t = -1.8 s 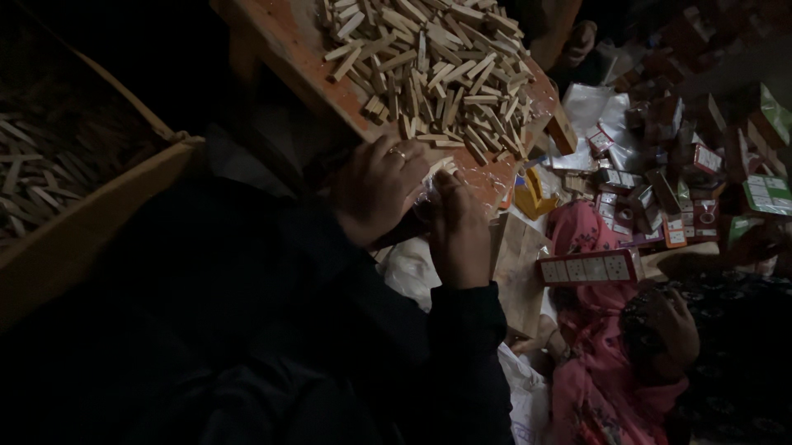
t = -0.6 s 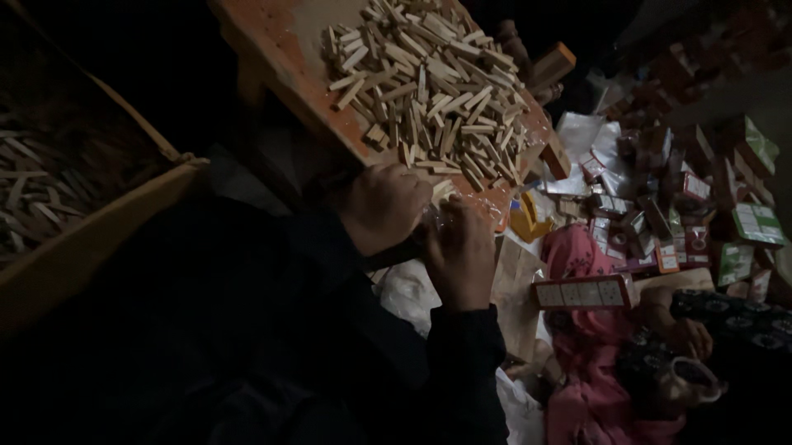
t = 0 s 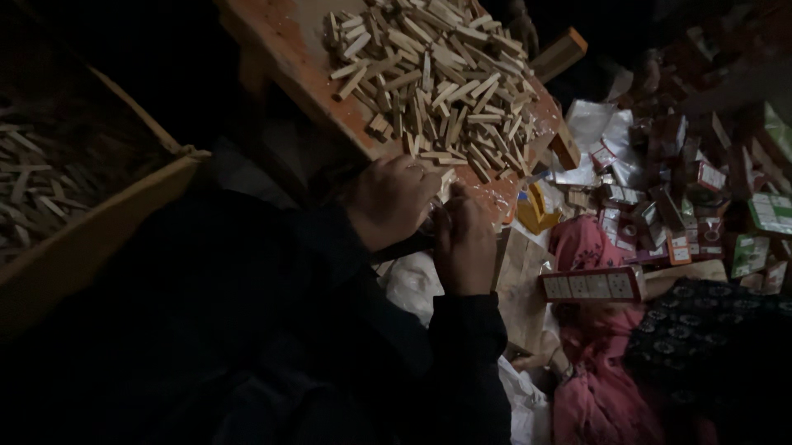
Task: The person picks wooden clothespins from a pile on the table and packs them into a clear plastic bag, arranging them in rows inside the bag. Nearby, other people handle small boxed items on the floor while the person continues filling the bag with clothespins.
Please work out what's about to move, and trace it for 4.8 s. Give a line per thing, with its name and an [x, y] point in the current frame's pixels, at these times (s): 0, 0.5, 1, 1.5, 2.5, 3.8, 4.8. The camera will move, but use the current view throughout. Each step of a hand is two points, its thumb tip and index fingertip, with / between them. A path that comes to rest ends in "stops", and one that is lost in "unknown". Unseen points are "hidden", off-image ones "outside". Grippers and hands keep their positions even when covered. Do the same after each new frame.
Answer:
left hand: [430, 195]/[437, 179] [441, 188]/[443, 178] [442, 193]/[439, 177] [442, 187]/[443, 178] [350, 89]/[334, 72] [430, 204]/[421, 198] [440, 192]/[439, 184]
right hand: [439, 207]/[450, 206] [441, 211]/[447, 204] [439, 211]/[447, 202] [436, 211]/[447, 192] [440, 220]/[452, 187] [437, 206]/[452, 189] [437, 211]/[444, 200]

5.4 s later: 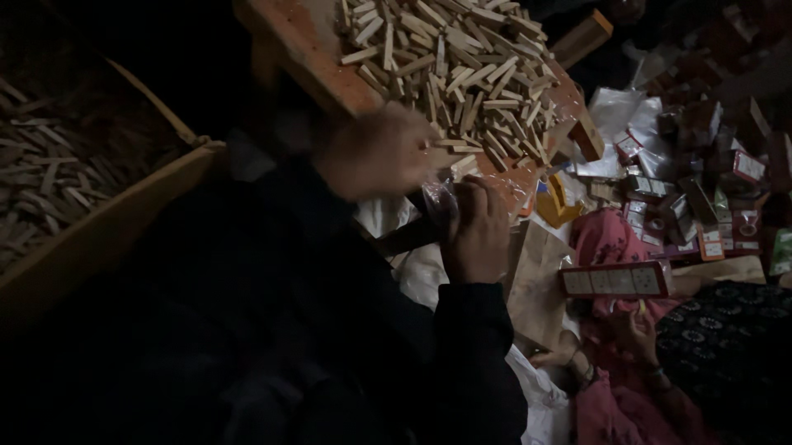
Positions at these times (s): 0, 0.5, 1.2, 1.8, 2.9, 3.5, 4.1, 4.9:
clear plastic bag of clothespins: [450, 180] [450, 181] [450, 181] [455, 180] [463, 173] [467, 170] [452, 179] [452, 182]
wooden clothespin: hidden hidden [390, 150] [448, 190] hidden hidden hidden hidden
left hand: [445, 168]/[427, 151] [355, 45]/[359, 37] [373, 154]/[365, 158] [436, 201]/[429, 189] [458, 180]/[454, 174] [464, 179]/[459, 178] [391, 59]/[385, 55] [398, 31]/[375, 41]
right hand: [451, 196]/[459, 187] [452, 196]/[462, 187] [455, 197]/[468, 192] [456, 199]/[471, 188] [456, 198]/[463, 196] [455, 199]/[466, 193] [452, 206]/[464, 193] [455, 212]/[466, 194]

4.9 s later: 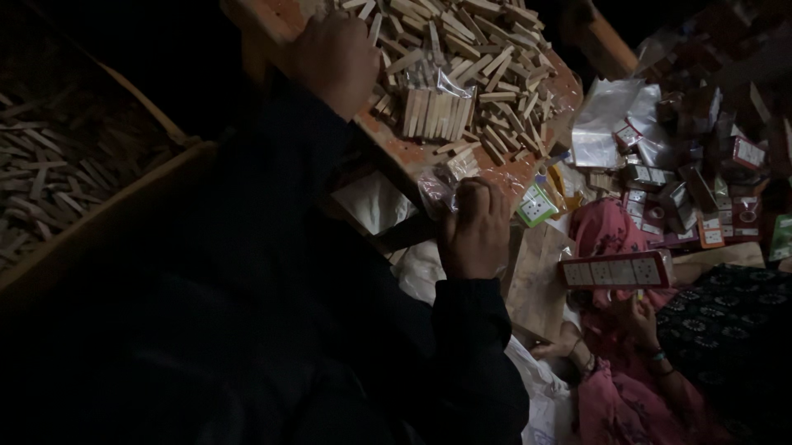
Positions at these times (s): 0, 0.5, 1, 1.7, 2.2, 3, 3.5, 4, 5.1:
clear plastic bag of clothespins: [449, 178] [452, 175] [456, 175] [460, 176] [462, 172] [469, 173] [470, 169] [471, 171] [457, 174]
wooden clothespin: hidden [422, 193] [447, 191] hidden hidden hidden hidden hidden hidden
left hand: [391, 24]/[367, 34] [407, 194]/[406, 183] [431, 202]/[429, 186] [438, 197]/[436, 182] [433, 195]/[435, 177] [464, 181]/[457, 178] [468, 184]/[460, 178] [474, 178]/[461, 178] [337, 164]/[329, 152]
right hand: [453, 208]/[464, 190] [451, 198]/[466, 189] [437, 206]/[465, 193] [442, 213]/[456, 203] [448, 210]/[455, 203] [454, 210]/[461, 201] [443, 213]/[467, 196] [449, 203]/[472, 192] [462, 201]/[479, 198]

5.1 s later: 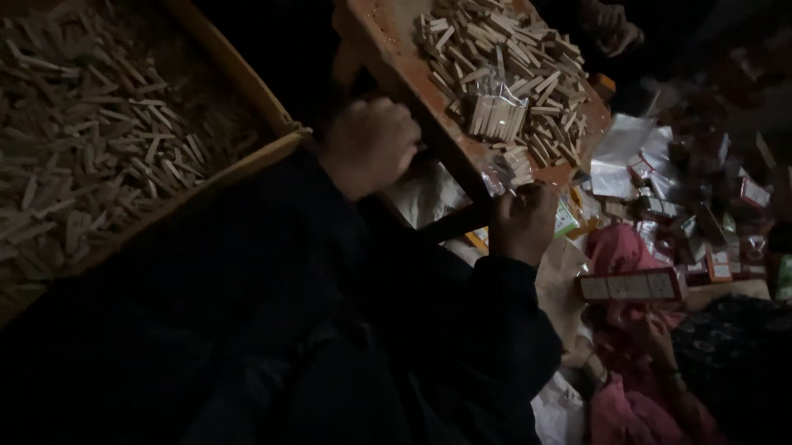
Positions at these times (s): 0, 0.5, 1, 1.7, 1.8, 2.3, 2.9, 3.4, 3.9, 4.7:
wooden clothespin: hidden hidden [463, 42] [491, 187] [495, 187] [503, 182] [509, 183] hidden hidden hidden
left hand: [420, 146]/[415, 137] [489, 20]/[481, 32] [475, 46]/[482, 26] [478, 192]/[477, 181] [483, 194]/[484, 180] [489, 190]/[483, 179] [491, 190]/[488, 183] [497, 184]/[501, 172] [488, 173]/[507, 158] unknown
right hand: [510, 193]/[525, 192] [502, 193]/[523, 191] [534, 191]/[537, 183] [524, 186]/[529, 177] [524, 185]/[531, 175] [520, 191]/[525, 179] [517, 193]/[517, 192] stops

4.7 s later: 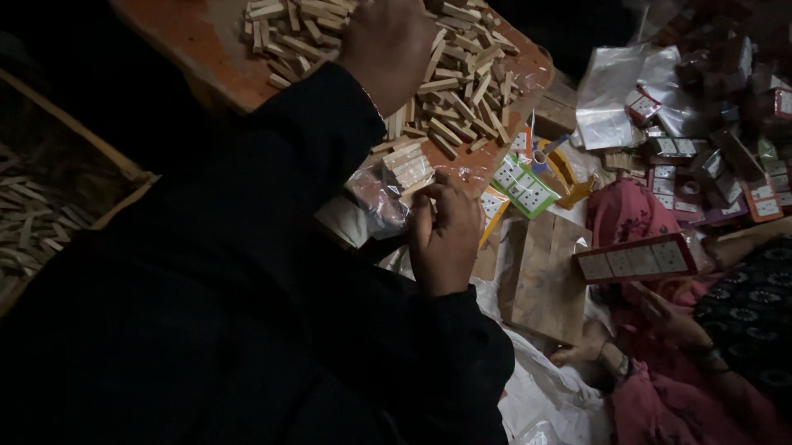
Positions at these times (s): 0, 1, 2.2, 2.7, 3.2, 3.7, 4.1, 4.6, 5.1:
clear plastic bag of clothespins: [396, 183] [397, 182] [402, 180] [408, 177] [413, 175] [403, 182] [403, 188] [400, 181] [401, 181]
wooden clothespin: hidden [374, 146] [407, 193] hidden hidden hidden hidden hidden hidden
wooden clothespin: hidden hidden hidden hidden hidden hidden hidden [442, 87] [349, 190]

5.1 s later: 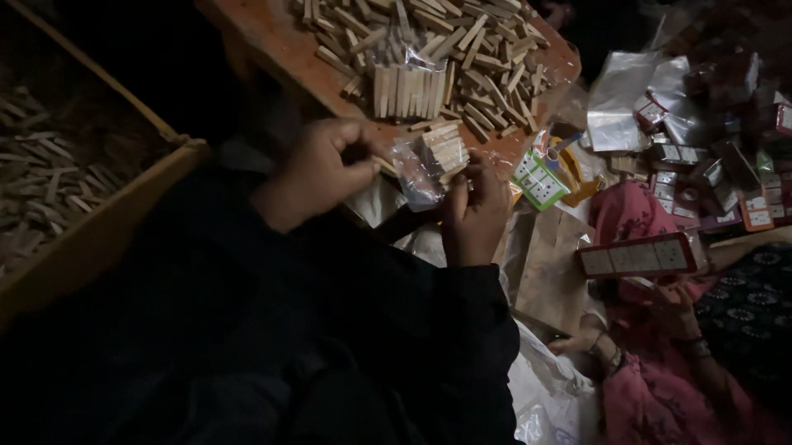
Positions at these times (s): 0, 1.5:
left hand: [378, 163]/[377, 154] [428, 189]/[424, 176]

